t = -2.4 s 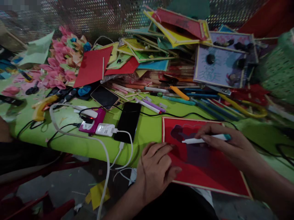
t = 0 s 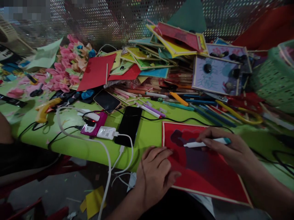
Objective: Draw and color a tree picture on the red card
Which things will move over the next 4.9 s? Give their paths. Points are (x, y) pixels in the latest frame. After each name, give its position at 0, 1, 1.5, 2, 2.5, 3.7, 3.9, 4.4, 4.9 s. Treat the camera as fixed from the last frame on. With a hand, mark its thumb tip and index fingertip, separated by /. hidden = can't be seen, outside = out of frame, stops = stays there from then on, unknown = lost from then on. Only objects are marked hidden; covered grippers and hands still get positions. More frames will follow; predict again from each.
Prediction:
white marker with teal end: (207, 143) (208, 142) (208, 143) (209, 143) (209, 143) (220, 132) (217, 130) (213, 132) (208, 127)
left hand: (179, 171)/(173, 169) (180, 170)/(173, 170) (181, 171)/(173, 171) (181, 172)/(173, 171) (181, 172)/(173, 170) (173, 174)/(169, 173) (162, 158)/(166, 164) (157, 120)/(158, 111) (163, 158)/(168, 145)
right hand: (200, 138)/(199, 144) (201, 137)/(200, 143) (199, 137)/(200, 143) (200, 137)/(200, 143) (201, 137)/(200, 143) (217, 127)/(212, 128) (214, 125)/(211, 127) (213, 127)/(209, 128) (201, 125)/(199, 125)

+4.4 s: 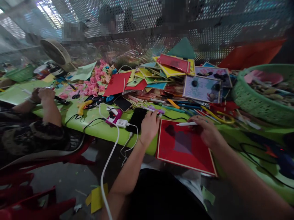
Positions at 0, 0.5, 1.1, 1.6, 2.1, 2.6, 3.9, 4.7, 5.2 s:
left hand: (157, 117)/(158, 111) (159, 142)/(163, 134) (159, 139)/(162, 133) stops
right hand: (190, 119)/(190, 122) (184, 119)/(186, 121) (184, 121)/(188, 126) (183, 122)/(187, 126) (182, 123)/(186, 127) (182, 123)/(186, 127) (183, 124)/(185, 128) (183, 122)/(187, 126) (182, 124)/(186, 128)

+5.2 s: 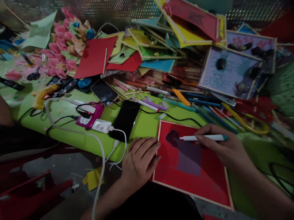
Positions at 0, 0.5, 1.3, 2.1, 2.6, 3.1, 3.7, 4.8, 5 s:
right hand: (194, 135)/(196, 137) (194, 134)/(196, 137) (195, 132)/(197, 136) (194, 135)/(196, 137) (196, 132)/(198, 134) (197, 130)/(199, 133) (197, 130)/(198, 132) (195, 135)/(196, 138) (195, 134)/(196, 137)

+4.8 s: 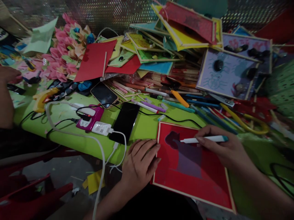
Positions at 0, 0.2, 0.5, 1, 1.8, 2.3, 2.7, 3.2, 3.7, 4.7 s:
right hand: (195, 136)/(196, 139) (195, 135)/(196, 138) (196, 132)/(198, 135) (197, 130)/(198, 133) (195, 136)/(197, 140) (196, 132)/(198, 135) (197, 130)/(199, 134) (196, 135)/(198, 139) (195, 136)/(198, 140) (198, 130)/(200, 134)

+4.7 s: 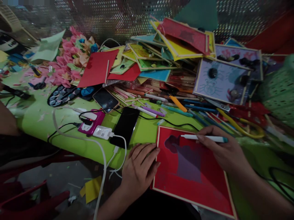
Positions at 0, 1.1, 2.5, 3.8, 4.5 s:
white marker with teal end: (204, 138) (205, 141) (204, 145) (207, 138) (206, 142)
right hand: (196, 134)/(199, 138) (195, 137)/(198, 141) (194, 141)/(197, 145) (197, 133)/(200, 138) (195, 138)/(199, 144)

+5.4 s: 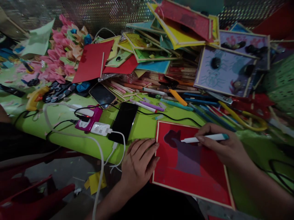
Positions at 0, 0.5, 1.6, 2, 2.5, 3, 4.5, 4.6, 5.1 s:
white marker with teal end: (205, 139) (207, 133) (206, 139) (206, 139) (205, 139) (206, 139) (206, 137) (206, 138) (206, 139)
right hand: (194, 135)/(197, 139) (198, 129)/(201, 133) (195, 135)/(198, 139) (195, 135)/(198, 140) (194, 135)/(197, 139) (195, 135)/(197, 139) (197, 133)/(200, 137) (197, 134)/(200, 138) (195, 135)/(198, 139)

